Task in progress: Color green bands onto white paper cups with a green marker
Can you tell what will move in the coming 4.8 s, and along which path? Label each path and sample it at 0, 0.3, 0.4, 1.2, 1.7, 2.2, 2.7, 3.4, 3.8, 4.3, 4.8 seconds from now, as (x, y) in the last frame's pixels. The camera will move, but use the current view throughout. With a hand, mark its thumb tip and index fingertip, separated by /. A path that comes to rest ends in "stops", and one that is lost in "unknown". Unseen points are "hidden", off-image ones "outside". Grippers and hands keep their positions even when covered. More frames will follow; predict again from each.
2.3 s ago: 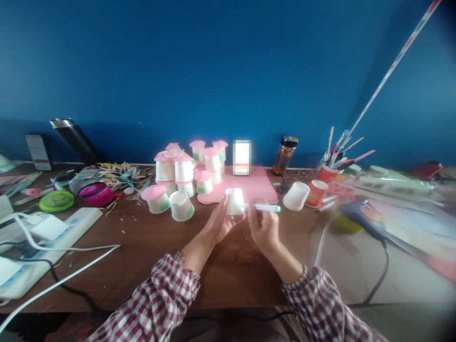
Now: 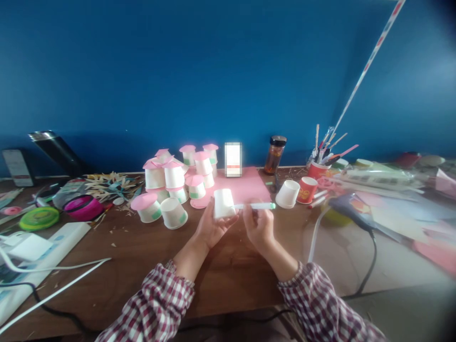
white marker with green end: (255, 206) (255, 206) (255, 206) (257, 209) (248, 217) stops
right hand: (246, 205)/(243, 208) (245, 206)/(242, 208) (245, 207)/(242, 209) (247, 208)/(243, 205) (237, 215)/(233, 213) stops

